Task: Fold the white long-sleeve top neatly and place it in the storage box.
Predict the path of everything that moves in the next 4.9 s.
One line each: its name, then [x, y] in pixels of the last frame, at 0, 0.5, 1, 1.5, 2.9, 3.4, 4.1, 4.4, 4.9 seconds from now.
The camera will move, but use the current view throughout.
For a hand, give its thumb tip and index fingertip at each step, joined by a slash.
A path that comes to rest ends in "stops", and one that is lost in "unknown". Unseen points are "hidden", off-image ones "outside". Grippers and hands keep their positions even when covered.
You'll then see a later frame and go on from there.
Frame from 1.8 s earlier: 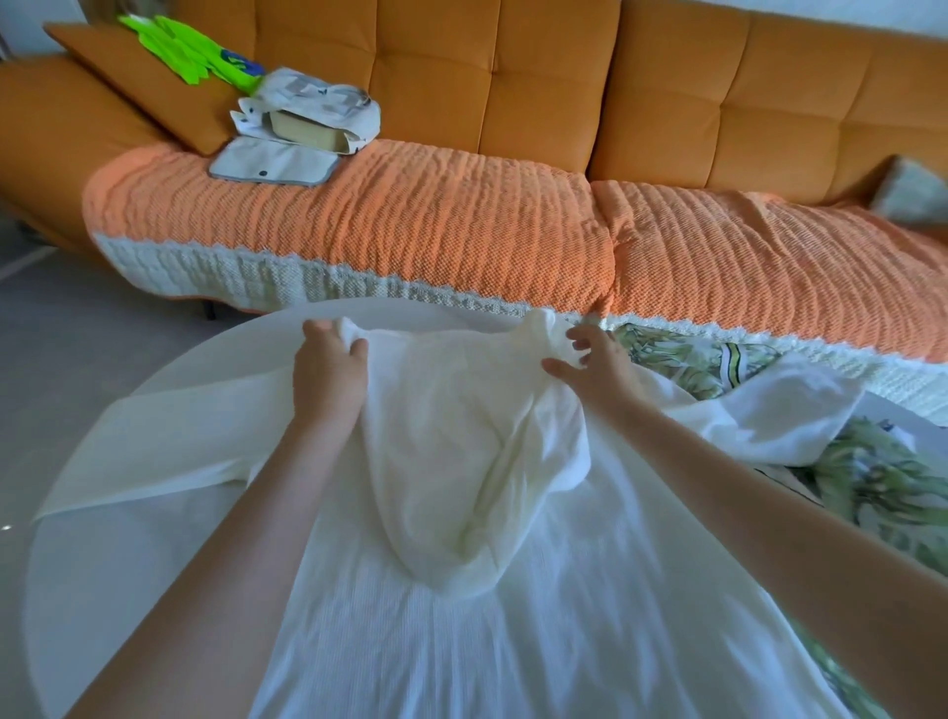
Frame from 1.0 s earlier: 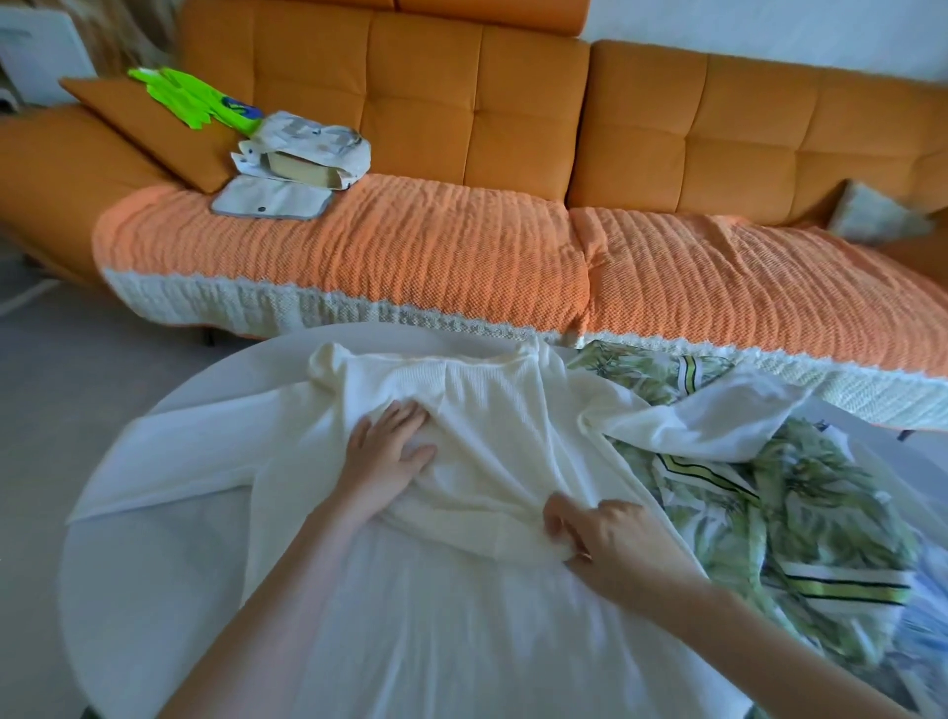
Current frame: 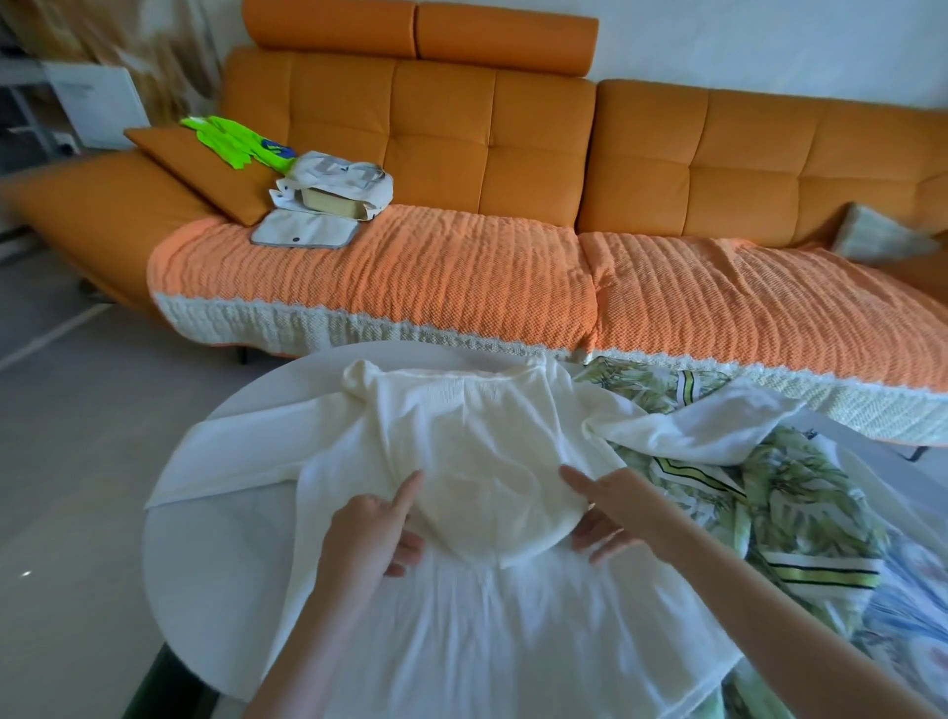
white hooded long-sleeve top: [481, 526] [475, 520] [473, 523] [471, 513] [467, 515] [469, 511] [473, 517] [469, 513] [461, 515]
left hand: [419, 476]/[412, 522] [383, 471]/[386, 496] [377, 372]/[355, 353] [450, 437]/[442, 412] [488, 507]/[470, 467] [601, 466]/[582, 438] [607, 479]/[611, 445] stops
right hand: [556, 483]/[574, 525] [566, 449]/[580, 476] [532, 370]/[545, 355] [482, 420]/[495, 385] [492, 565]/[475, 528] [734, 422]/[727, 418] [699, 450]/[675, 458] [768, 397]/[794, 431] [763, 394]/[766, 412]

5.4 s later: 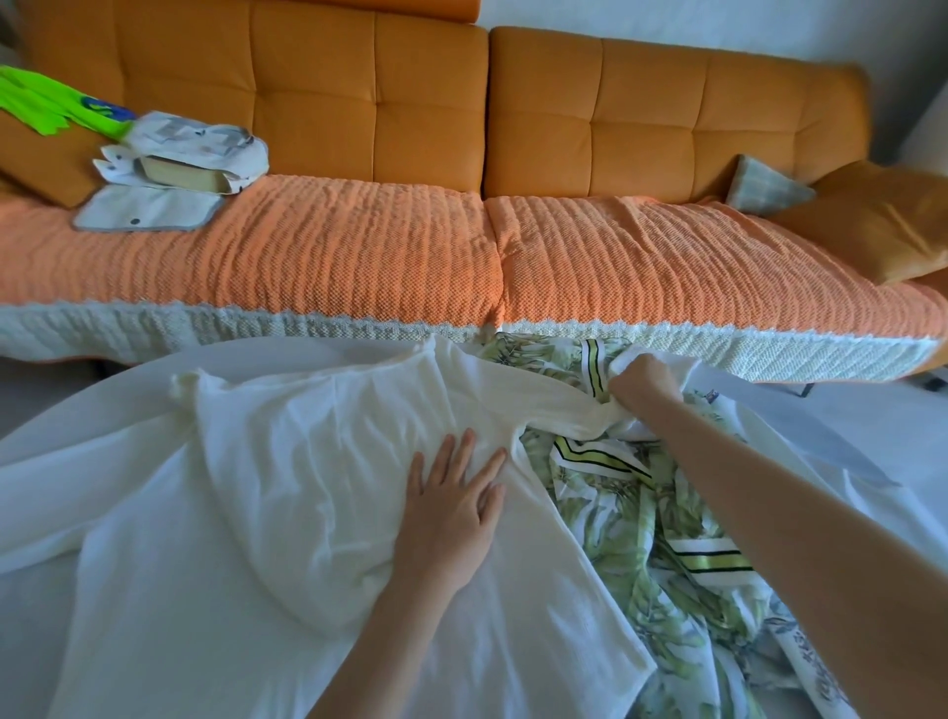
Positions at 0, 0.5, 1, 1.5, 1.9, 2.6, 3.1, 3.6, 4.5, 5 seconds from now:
white hooded long-sleeve top: [341, 546] [339, 544] [343, 547] [364, 545] [367, 539] [362, 546] [362, 547] [364, 549] [358, 550] [346, 549]
left hand: [498, 484]/[506, 437] [499, 486]/[507, 438] [498, 486]/[506, 440] [336, 363]/[357, 361] [309, 406]/[300, 414] [153, 426]/[144, 422] [137, 458]/[130, 460] [113, 465]/[82, 448] [343, 475]/[329, 421] [110, 483]/[101, 462]
right hand: [629, 387]/[631, 391] [694, 349]/[672, 362] [682, 329]/[667, 353] [467, 373]/[457, 334] [431, 467]/[387, 421] [506, 427]/[495, 374] [520, 413]/[489, 379] [499, 369]/[498, 364] [410, 439]/[407, 394] [293, 463]/[295, 407]

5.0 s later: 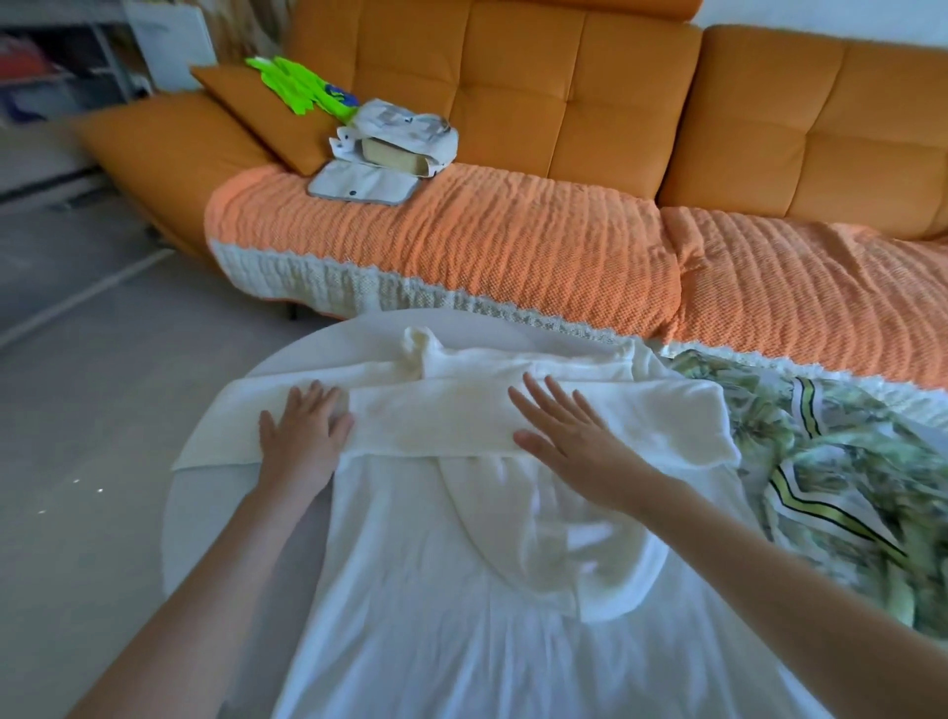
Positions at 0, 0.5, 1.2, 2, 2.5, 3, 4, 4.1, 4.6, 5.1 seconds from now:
left hand: [346, 410]/[338, 391] [357, 384]/[350, 380] [265, 463]/[260, 469] [246, 361]/[225, 347] [439, 463]/[500, 429] [436, 479]/[482, 451] [506, 498]/[502, 430] [505, 502]/[503, 429] [481, 429]/[463, 387] [383, 371]/[379, 367]
right hand: [519, 433]/[510, 382] [433, 443]/[436, 390] [349, 471]/[359, 422] [351, 476]/[359, 425] [574, 370]/[567, 357] [412, 403]/[420, 388] [681, 425]/[708, 401] [687, 426]/[712, 396] [642, 411]/[639, 381] [673, 386]/[667, 382]

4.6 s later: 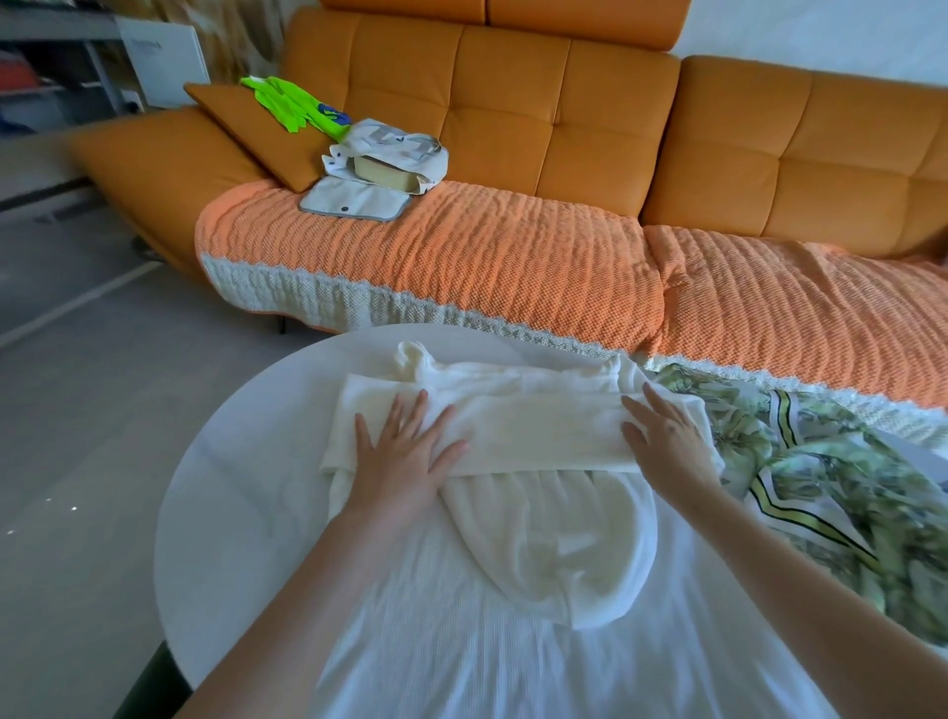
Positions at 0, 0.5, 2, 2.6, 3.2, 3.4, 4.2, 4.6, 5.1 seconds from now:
white hooded long-sleeve top: [526, 526] [529, 529] [534, 530] [588, 529] [582, 528] [580, 528] [598, 614] [608, 605] [607, 605]
left hand: [475, 441]/[455, 400] [377, 385]/[373, 380] [358, 392]/[350, 383] [536, 413]/[535, 403] [501, 400]/[507, 370] [504, 401]/[502, 374] [469, 677]/[445, 659] outside/[557, 715] outside/[449, 702]
right hand: [629, 423]/[626, 393] [658, 398]/[652, 394] [361, 499]/[362, 447] [531, 498]/[549, 437] [514, 492]/[503, 435] [517, 497]/[503, 444] [476, 561]/[519, 542] [571, 635]/[563, 596] [565, 675]/[569, 577]

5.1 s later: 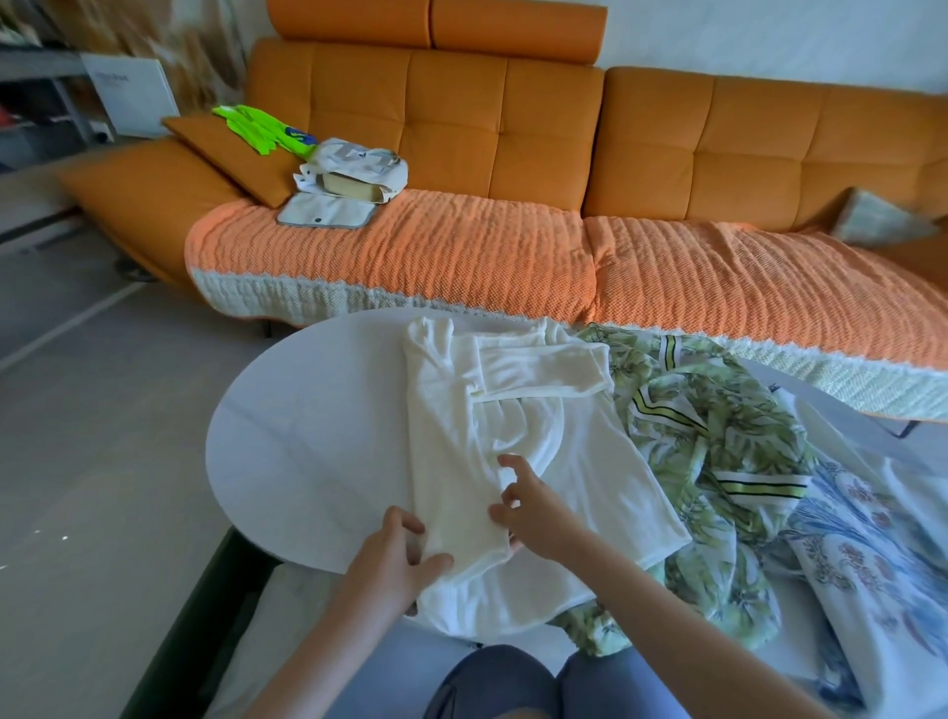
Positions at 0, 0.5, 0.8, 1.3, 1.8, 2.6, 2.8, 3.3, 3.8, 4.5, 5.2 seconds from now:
white hooded long-sleeve top: [518, 463] [521, 462] [524, 466] [520, 461] [506, 459] [508, 448] [511, 446] [501, 443] [495, 439] [497, 451] [490, 455]
left hand: [449, 553]/[419, 528] [434, 524]/[435, 491] [441, 423]/[455, 405] [528, 416]/[516, 383] [491, 343]/[495, 340] [477, 321]/[479, 335] [479, 313]/[488, 322] [519, 308]/[517, 315] [497, 298]/[491, 286] [518, 374]/[496, 359] [475, 389]/[485, 350]
right hand: [493, 506]/[497, 454] [467, 520]/[456, 488] [521, 433]/[510, 416] [589, 364]/[604, 388] [539, 345]/[532, 321] [544, 421]/[558, 414] [552, 464]/[556, 444] [553, 471]/[538, 447] [542, 467]/[526, 439] [549, 483]/[543, 468] [523, 505]/[511, 489]

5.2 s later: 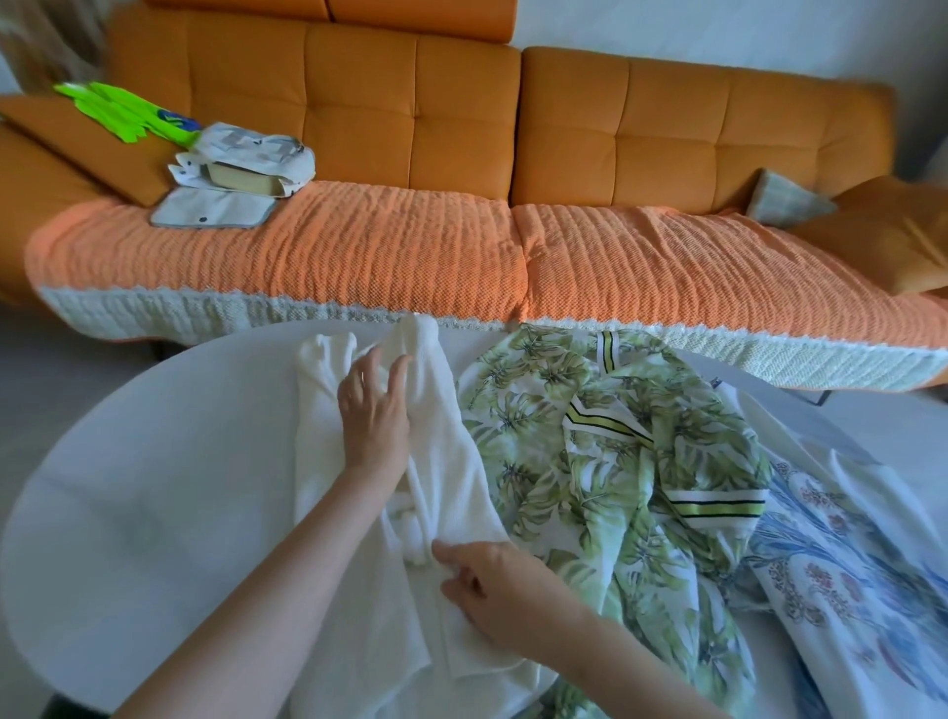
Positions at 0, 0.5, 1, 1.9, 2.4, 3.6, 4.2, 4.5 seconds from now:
white hooded long-sleeve top: [407, 504] [407, 527] [406, 533] [408, 527] [401, 519] [400, 526] [392, 442] [392, 447]
left hand: [388, 418]/[397, 370] [431, 506]/[453, 494] [472, 603]/[441, 553] [404, 555]/[392, 494] [402, 560]/[390, 496] [336, 667]/[376, 617] [305, 444]/[315, 499] [320, 488]/[305, 522]
right hand: [448, 572]/[434, 548] [544, 578]/[522, 562] [543, 645]/[526, 621] [419, 505]/[452, 460] [412, 515]/[404, 511] [497, 585]/[453, 571] [469, 440]/[478, 472] [476, 446]/[483, 471]

